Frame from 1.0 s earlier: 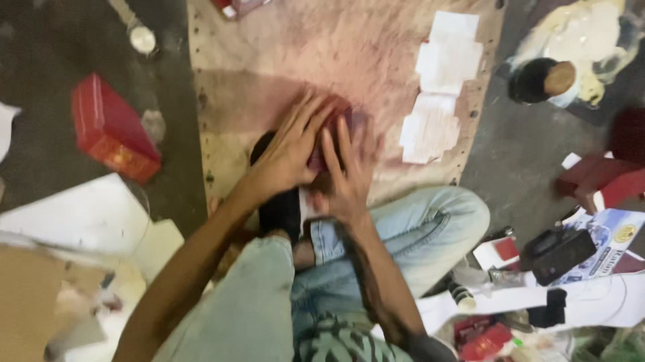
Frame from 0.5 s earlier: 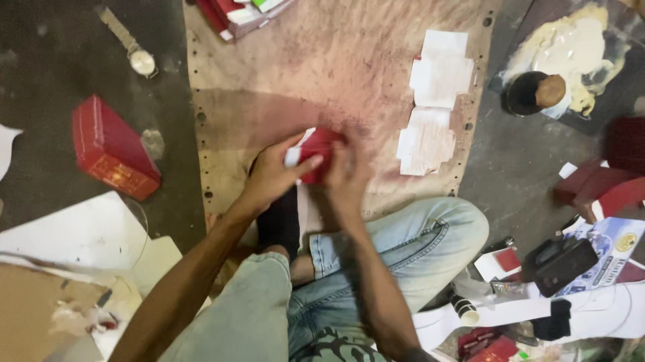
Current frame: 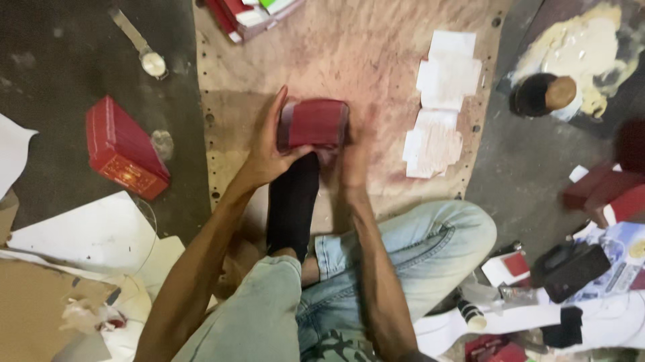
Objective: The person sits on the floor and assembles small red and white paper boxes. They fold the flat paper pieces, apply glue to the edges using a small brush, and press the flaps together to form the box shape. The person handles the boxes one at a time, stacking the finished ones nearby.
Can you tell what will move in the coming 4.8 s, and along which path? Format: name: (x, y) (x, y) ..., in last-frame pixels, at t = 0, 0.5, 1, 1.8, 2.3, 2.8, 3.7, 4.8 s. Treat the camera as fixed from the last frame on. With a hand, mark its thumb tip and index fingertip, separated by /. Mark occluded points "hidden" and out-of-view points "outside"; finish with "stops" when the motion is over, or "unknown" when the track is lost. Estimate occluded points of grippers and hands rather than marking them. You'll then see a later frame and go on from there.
small red paper box: (315, 124) (314, 133) (309, 134) (314, 140) (318, 141) (309, 142) (312, 145) (336, 142)
left hand: (318, 146)/(285, 81) (323, 149)/(302, 106) (317, 161)/(292, 102) (306, 131)/(303, 109) (322, 145)/(311, 113) (308, 141)/(304, 117) (302, 136)/(303, 124) (334, 131)/(325, 116)
right hand: (322, 128)/(351, 79) (313, 148)/(359, 103) (305, 152)/(361, 99) (304, 162)/(345, 119) (317, 147)/(350, 107) (308, 163)/(320, 121) (314, 167)/(328, 129) (357, 113)/(369, 80)

